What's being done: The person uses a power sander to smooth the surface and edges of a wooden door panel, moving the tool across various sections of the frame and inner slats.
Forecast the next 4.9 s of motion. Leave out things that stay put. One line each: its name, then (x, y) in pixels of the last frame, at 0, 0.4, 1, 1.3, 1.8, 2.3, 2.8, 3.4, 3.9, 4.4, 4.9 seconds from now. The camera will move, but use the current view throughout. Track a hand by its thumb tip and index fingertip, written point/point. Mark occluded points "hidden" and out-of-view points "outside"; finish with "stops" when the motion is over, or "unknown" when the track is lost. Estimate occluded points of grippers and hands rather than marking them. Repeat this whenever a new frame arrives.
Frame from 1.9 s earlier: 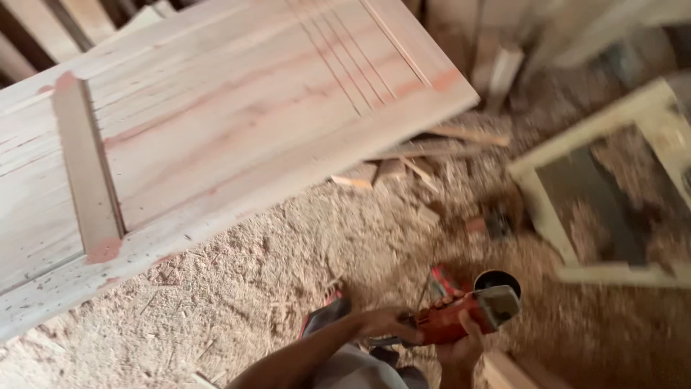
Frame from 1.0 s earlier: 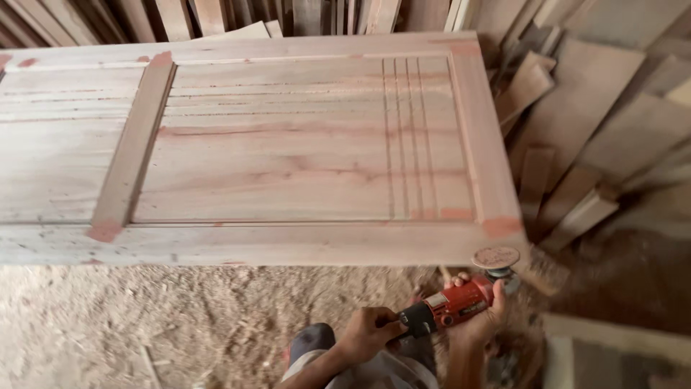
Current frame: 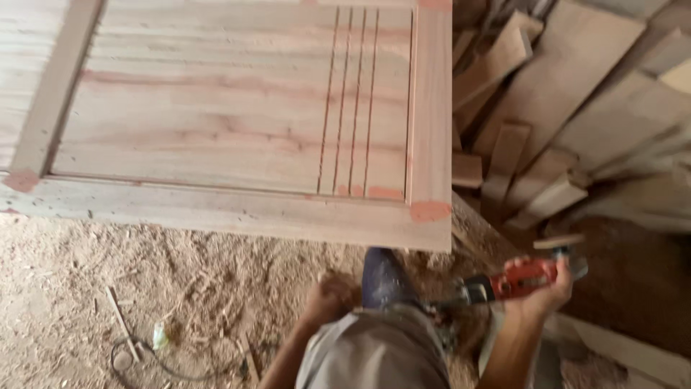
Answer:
red angle grinder with sanding disc: (520, 280) (500, 245) (547, 154) (569, 46) (465, 225) (452, 164) (457, 206) (468, 203) (476, 203) (463, 119) (461, 58)
left hand: (348, 287)/(352, 291) (433, 292)/(436, 286) (514, 231)/(514, 223) (423, 242)/(427, 240) (338, 255)/(340, 251) (340, 255)/(342, 248) (339, 256)/(339, 249) (345, 246)/(349, 244) (344, 251)/(343, 243) (350, 221)/(354, 215) (356, 203)/(358, 203)
right hand: (568, 263)/(546, 260) (540, 214)/(520, 222) (555, 111)/(553, 115) (550, 34)/(553, 13) (443, 254)/(419, 226) (432, 180)/(420, 153) (433, 233)/(414, 203) (446, 228)/(426, 202) (456, 226)/(435, 193) (441, 131)/(430, 101) (443, 66)/(440, 44)

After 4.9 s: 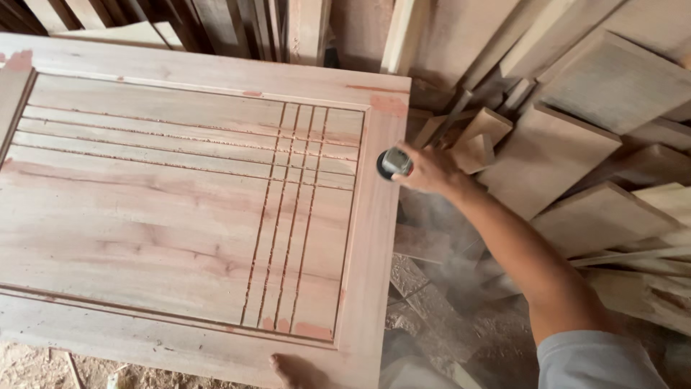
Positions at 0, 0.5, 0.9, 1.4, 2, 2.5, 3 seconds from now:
red angle grinder with sanding disc: (421, 173) (428, 124) (428, 121) (412, 171) (387, 331) (392, 251) (412, 152)
left hand: (280, 314)/(288, 306) (278, 303)/(284, 296) (276, 295)/(281, 290) (273, 313)/(277, 307) (271, 338)/(277, 325) (264, 332)/(235, 352) (237, 296)/(203, 295)
right hand: (398, 180)/(400, 149) (405, 130)/(411, 97) (402, 126)/(410, 99) (388, 185)/(382, 147) (359, 359)/(335, 320) (362, 265)/(356, 226) (388, 160)/(389, 129)

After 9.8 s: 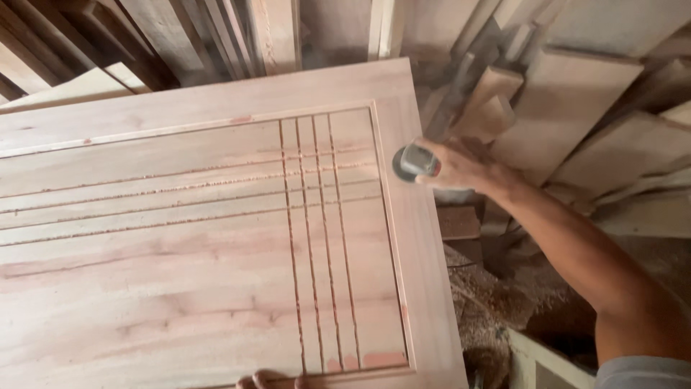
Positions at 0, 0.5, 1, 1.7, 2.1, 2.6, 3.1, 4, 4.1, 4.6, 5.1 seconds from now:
red angle grinder with sanding disc: (445, 168) (463, 271) (497, 388) outside outside outside outside outside outside outside outside
left hand: (288, 351)/(256, 347) (293, 388)/(252, 379) outside outside outside outside outside outside outside outside outside
right hand: (423, 182)/(418, 141) (433, 285)/(424, 240) outside/(462, 339) outside/(295, 370) outside/(271, 379) (409, 377)/(433, 349) (425, 376)/(445, 355) outside outside/(437, 388) outside outside

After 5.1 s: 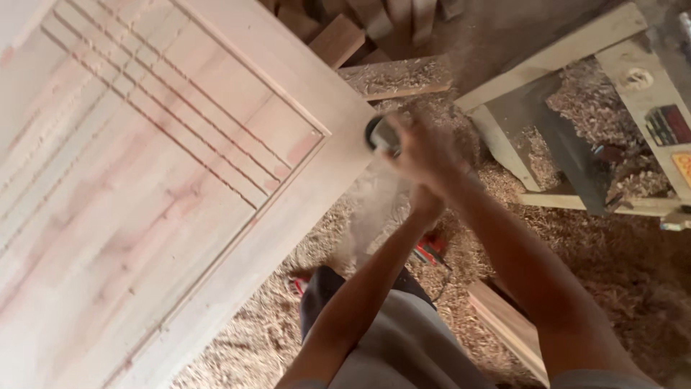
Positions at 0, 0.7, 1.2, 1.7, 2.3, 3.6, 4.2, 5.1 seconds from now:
red angle grinder with sanding disc: (417, 155) (367, 221) (283, 290) (268, 297) (383, 189) outside outside (234, 302)
left hand: (458, 175)/(447, 173) (406, 220)/(397, 215) (325, 278)/(318, 266) (317, 288)/(311, 277) (423, 194)/(413, 189) (166, 373)/(163, 363) outside (269, 295)/(262, 281)
right hand: (382, 158)/(390, 114) (319, 227)/(319, 188) (232, 315)/(224, 284) (218, 324)/(206, 297) (335, 182)/(353, 149) outside outside (184, 320)/(189, 283)

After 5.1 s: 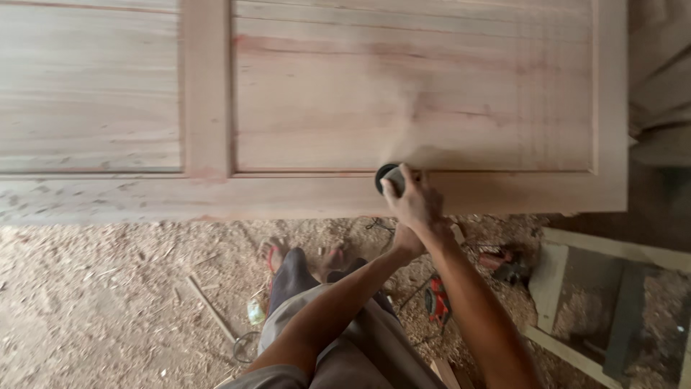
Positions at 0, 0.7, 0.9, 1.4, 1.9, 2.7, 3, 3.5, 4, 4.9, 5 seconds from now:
red angle grinder with sanding disc: (413, 205) (499, 217) (454, 215) (352, 217) (246, 216) (281, 218) (327, 219) (424, 230) (500, 224) (456, 220) (419, 222)
left hand: (439, 224)/(427, 211) (520, 243)/(500, 227) (481, 240)/(456, 224) (384, 243)/(374, 236) (277, 230)/(271, 223) (316, 238)/(312, 232) (361, 239)/(355, 233) (451, 261)/(444, 249) (525, 255)/(515, 246) (481, 247)/(471, 237) (450, 249)/(440, 240)
right hand: (389, 183)/(406, 165) (484, 186)/(504, 180) (435, 189)/(454, 175) (319, 196)/(343, 176) (205, 200)/(234, 175) (244, 207)/(269, 180) (295, 201)/(320, 179) (402, 204)/(426, 187) (490, 193)/(519, 177) (435, 197)/(458, 180) (391, 202)/(415, 180)

